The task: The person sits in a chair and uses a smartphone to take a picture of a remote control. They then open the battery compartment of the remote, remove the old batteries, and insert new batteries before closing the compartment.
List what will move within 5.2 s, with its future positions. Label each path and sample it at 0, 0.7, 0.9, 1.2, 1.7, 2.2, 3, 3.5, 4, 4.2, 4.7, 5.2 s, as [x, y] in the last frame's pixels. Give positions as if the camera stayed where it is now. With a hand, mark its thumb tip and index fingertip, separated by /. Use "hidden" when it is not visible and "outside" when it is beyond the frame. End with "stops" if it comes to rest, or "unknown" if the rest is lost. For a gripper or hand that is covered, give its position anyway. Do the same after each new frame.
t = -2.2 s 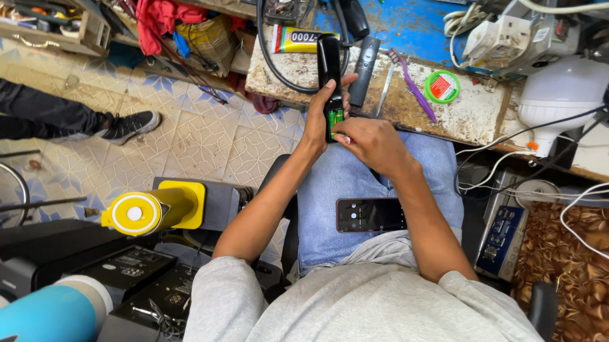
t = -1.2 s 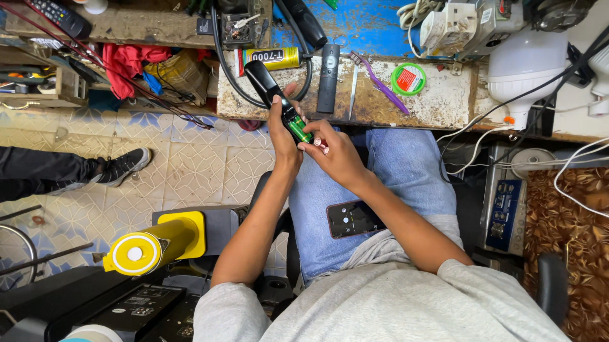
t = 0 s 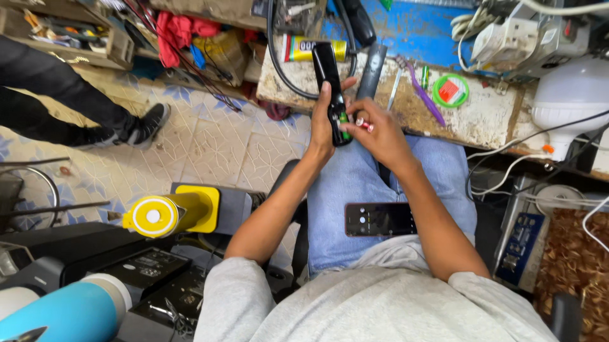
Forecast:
black remote control: [332, 93] [338, 100] [336, 100] [338, 102] [342, 101] [337, 101] [343, 102] [344, 103] [352, 106] [358, 107] [353, 107] [350, 109]
green battery: [344, 123] [347, 137] [348, 137] [349, 136] [352, 135] [429, 40] [448, 47] stops
red battery: [363, 123] [358, 122] [357, 120] [357, 121] [368, 122] [378, 123] [398, 125] [395, 130] [363, 142] [362, 146] [355, 142] [355, 142]
red battery: [368, 127] [363, 128] [361, 126] [362, 129] [373, 129] [384, 133] [406, 141] [413, 138] [392, 147] [387, 147] [368, 155] [370, 153]
left hand: [326, 89]/[353, 84] [339, 91]/[358, 90] [336, 93]/[356, 93] [338, 92]/[358, 93] [340, 93]/[358, 96] [332, 91]/[354, 96] [337, 93]/[364, 96] [336, 96]/[369, 96] [338, 100]/[377, 98] [345, 101]/[382, 101] [340, 102]/[376, 100] [338, 104]/[373, 102]
right hand: [342, 133]/[345, 117] [343, 132]/[354, 122] [343, 129]/[352, 120] [345, 130]/[353, 125] [352, 128]/[357, 120] [429, 54]/[427, 44] [396, 122]/[379, 106] [397, 132]/[387, 121] [370, 141]/[363, 134] [363, 144]/[369, 132] [352, 146]/[353, 139] [355, 144]/[358, 135]

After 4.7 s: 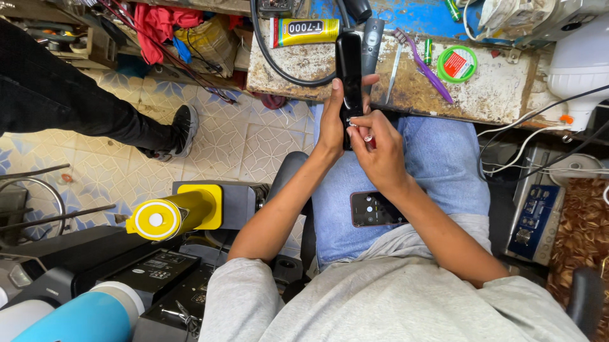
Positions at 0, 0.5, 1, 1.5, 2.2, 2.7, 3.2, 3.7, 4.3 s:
black remote control: [350, 89] [347, 92] [338, 89] [342, 89] [344, 89] [345, 89] [356, 96] [359, 97] [367, 122]
red battery: [355, 129] [355, 128] [352, 120] [356, 124] [356, 124] [358, 128] [368, 137] [369, 131] hidden
red battery: [370, 143] [372, 140] [374, 140] [383, 119] [352, 135] [350, 129] [362, 139] [367, 135] hidden
left hand: [336, 85]/[376, 80] [333, 88]/[372, 82] [323, 83]/[361, 78] [326, 84]/[363, 77] [330, 84]/[372, 82] [331, 86]/[373, 84] [348, 101]/[379, 87] [356, 103]/[371, 92] [338, 88]/[369, 83]
right hand: [352, 133]/[353, 125] [355, 130]/[358, 121] [357, 136]/[356, 112] [379, 129]/[380, 108] [346, 148]/[354, 142] [352, 154]/[367, 124] [361, 158]/[360, 136] [368, 150]/[359, 136] [361, 150]/[360, 152]

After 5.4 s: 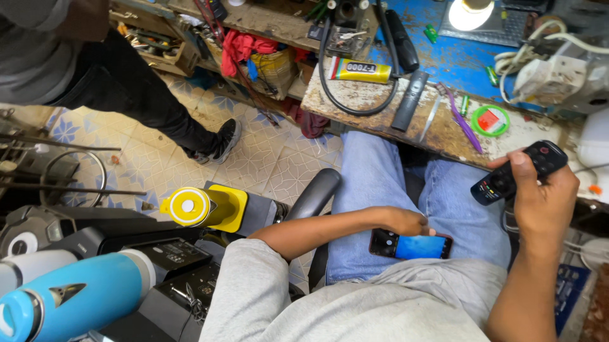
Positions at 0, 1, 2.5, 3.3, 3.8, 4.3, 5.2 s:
black remote control: [519, 172] [481, 185] [456, 176] [458, 162] [458, 162] [453, 164] [460, 160]
smartphone: [410, 245] [452, 175] [457, 196] [463, 191] stops
left hand: [438, 240]/[426, 235] [420, 152]/[463, 180] [445, 176]/[462, 216] [449, 173]/[464, 212] stops
right hand: [518, 156]/[498, 169] [493, 186]/[492, 175] [469, 219]/[447, 181] [461, 209]/[445, 178] [462, 208]/[448, 177] [450, 184]/[454, 173] [469, 209]/[453, 176]

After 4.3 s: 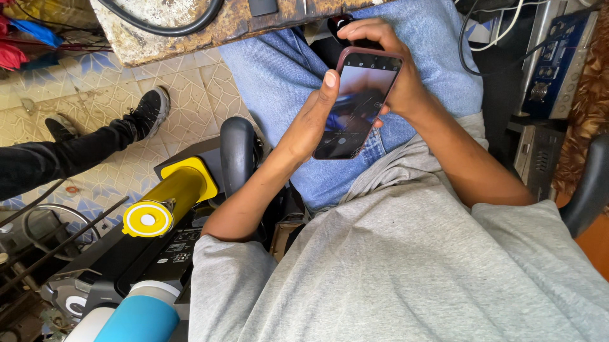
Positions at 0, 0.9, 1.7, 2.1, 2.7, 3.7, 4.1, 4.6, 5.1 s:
black remote control: [344, 32] [344, 30] [341, 31] [342, 31] [344, 31] [345, 29] [345, 29] [353, 45] [347, 46]
smartphone: [357, 105] [357, 103] [355, 102] [356, 102] [356, 102] [355, 102] [355, 102] [306, 66] [281, 45]
left hand: [332, 78]/[384, 99] [332, 77]/[384, 97] [331, 75]/[383, 97] [330, 75]/[383, 99] [331, 75]/[384, 86] [331, 75]/[382, 91] [330, 76]/[384, 86] [262, 33]/[335, 48] [227, 8]/[310, 20]
right hand: [353, 69]/[353, 44] [381, 113]/[350, 56] [367, 98]/[347, 49] [361, 90]/[348, 51] [358, 75]/[353, 48] [353, 74]/[359, 43] [354, 79]/[357, 54] [361, 50]/[345, 34] [352, 57]/[345, 37]

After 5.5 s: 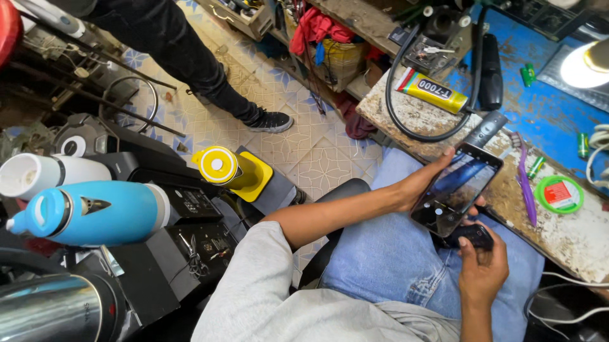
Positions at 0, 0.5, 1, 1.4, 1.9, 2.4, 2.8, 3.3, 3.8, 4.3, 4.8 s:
black remote control: [464, 236] [464, 238] [464, 238] [463, 237] [466, 237] [473, 241] [494, 259] [463, 267] [575, 314] [564, 296] [565, 296]
smartphone: [457, 190] [457, 194] [457, 194] [455, 194] [455, 192] [456, 191] [474, 190] [484, 185] [463, 251] [439, 287] [444, 297]
left hand: [453, 155]/[486, 190] [459, 159]/[489, 194] [461, 159]/[488, 195] [460, 159]/[486, 193] [456, 158]/[485, 192] [458, 159]/[486, 191] [457, 157]/[492, 198] [457, 158]/[495, 199] [487, 254]/[439, 270] [471, 292]/[465, 299] [477, 302]/[475, 305]
right hand: [466, 243]/[482, 231] [465, 245]/[481, 233] [465, 244]/[481, 232] [466, 243]/[482, 232] [470, 242]/[486, 232] [480, 247]/[493, 239] [502, 275]/[513, 264] [453, 271]/[460, 262] [596, 328]/outside [596, 301]/[602, 291] [600, 300]/outside

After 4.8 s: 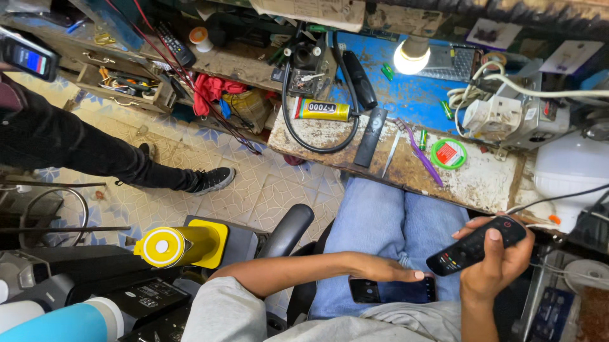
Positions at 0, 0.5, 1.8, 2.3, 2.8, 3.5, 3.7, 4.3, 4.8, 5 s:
black remote control: [476, 245] [477, 243] [469, 223] [467, 227] [465, 231] [436, 168] [424, 162] [391, 138] [398, 134] [398, 134]
left hand: [423, 280]/[430, 281] [430, 274]/[430, 301] [434, 280]/[438, 306] unknown
right hand: [496, 237]/[503, 226] [500, 230]/[511, 221] [506, 216]/[497, 197] unknown

